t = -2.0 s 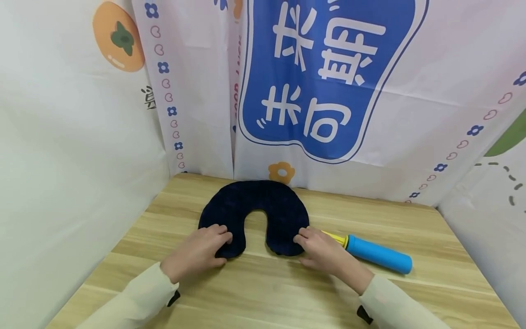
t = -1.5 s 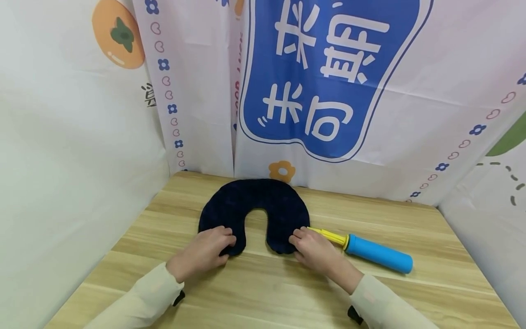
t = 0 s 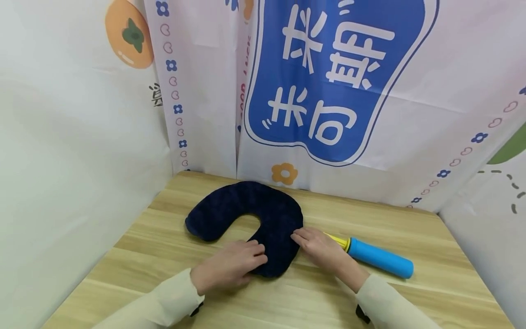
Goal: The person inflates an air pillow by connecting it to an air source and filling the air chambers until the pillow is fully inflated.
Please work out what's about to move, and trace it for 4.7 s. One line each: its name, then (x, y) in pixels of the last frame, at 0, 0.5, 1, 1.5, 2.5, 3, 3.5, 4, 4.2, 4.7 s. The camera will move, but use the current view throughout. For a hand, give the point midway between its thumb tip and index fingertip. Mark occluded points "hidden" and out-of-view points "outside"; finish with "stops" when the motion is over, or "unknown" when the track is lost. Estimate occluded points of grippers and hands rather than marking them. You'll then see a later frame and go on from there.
navy U-shaped inflatable neck pillow: (256, 203) (259, 203) (266, 223) (266, 225) (270, 233) (273, 240) (274, 239) (275, 233) stops
left hand: (252, 269) (234, 260) (194, 249) (251, 268) (238, 256) (243, 268) (245, 268) (251, 252) stops
right hand: (289, 240) (280, 246) (249, 273) (290, 239) (278, 260) (276, 272) (268, 282) (257, 269) (255, 263) (255, 253)

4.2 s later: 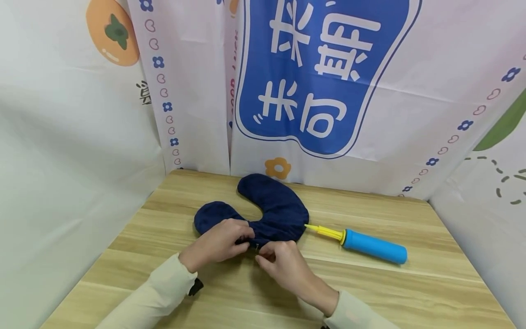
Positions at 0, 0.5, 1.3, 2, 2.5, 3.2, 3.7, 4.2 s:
navy U-shaped inflatable neck pillow: (270, 228) (268, 227) (267, 227) (262, 228) (259, 228) (253, 228) (254, 226) (247, 228)
right hand: (249, 257) (250, 248) (256, 253) (268, 250) (260, 250) (266, 246) (264, 247) (273, 245)

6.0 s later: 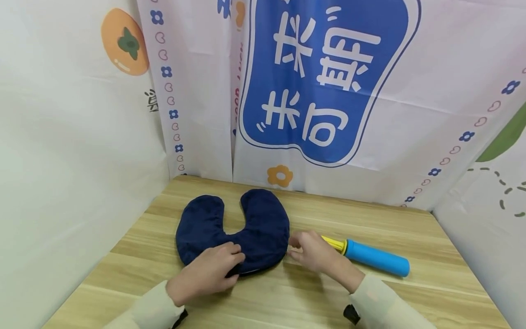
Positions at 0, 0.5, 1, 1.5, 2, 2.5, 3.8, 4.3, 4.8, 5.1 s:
left hand: (234, 270) (209, 267) (203, 259) (207, 248) (209, 242) (232, 254) (234, 254) (238, 247) (247, 242) (249, 241)
right hand: (279, 251) (265, 259) (269, 252) (266, 240) (264, 235) (261, 236) (232, 254) (234, 245) (244, 241) (264, 244)

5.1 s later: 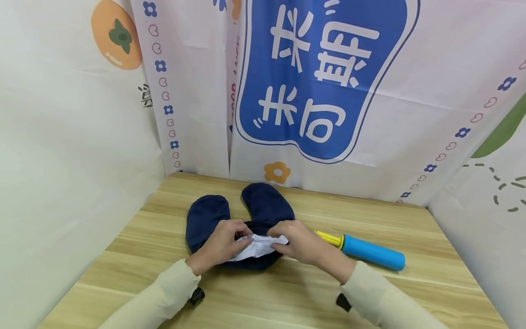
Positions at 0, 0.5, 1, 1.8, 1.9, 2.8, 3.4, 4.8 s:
navy U-shaped inflatable neck pillow: (245, 235) (246, 233) (247, 233) (248, 229) (248, 228) stops
blue hand pump with yellow nozzle: (363, 250) (361, 251) (363, 251) (354, 244) (353, 242) (334, 223) (319, 229) (308, 235)
left hand: (246, 239) (248, 236) (248, 236) (251, 231) (252, 230) (259, 220) (259, 219) (258, 213)
right hand: (262, 241) (334, 249) (360, 252) (358, 249) (358, 247) (341, 227) (325, 234) (315, 243)

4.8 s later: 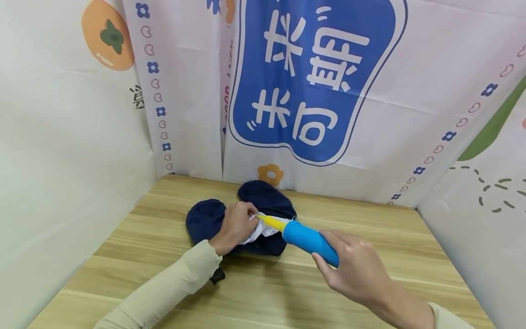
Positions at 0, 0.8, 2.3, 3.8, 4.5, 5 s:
navy U-shaped inflatable neck pillow: (243, 227) (241, 226) (237, 226) (223, 225) (219, 216) (213, 209)
blue hand pump with yellow nozzle: (301, 237) (291, 236) (288, 237) (270, 250) (264, 243) (280, 250)
left hand: (251, 215) (247, 216) (238, 213) (247, 228) (244, 214) (236, 205)
right hand: (308, 244) (299, 245) (294, 244) (276, 259) (267, 252) (286, 263)

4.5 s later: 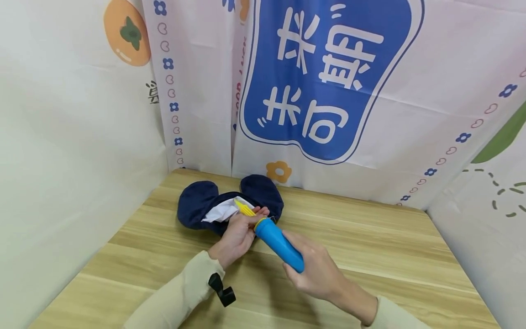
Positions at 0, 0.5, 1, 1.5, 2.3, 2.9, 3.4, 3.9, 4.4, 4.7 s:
blue hand pump with yellow nozzle: (272, 238) (288, 245) (297, 254) (269, 245) (298, 258) (271, 239) (308, 263) (278, 246) (291, 253) (311, 264)
left hand: (253, 210) (246, 200) (243, 201) (244, 213) (244, 208) (248, 213) (245, 207) (248, 216) stops
right hand: (275, 247) (293, 258) (305, 268) (274, 253) (303, 270) (276, 249) (313, 274) (283, 255) (297, 261) (314, 276)

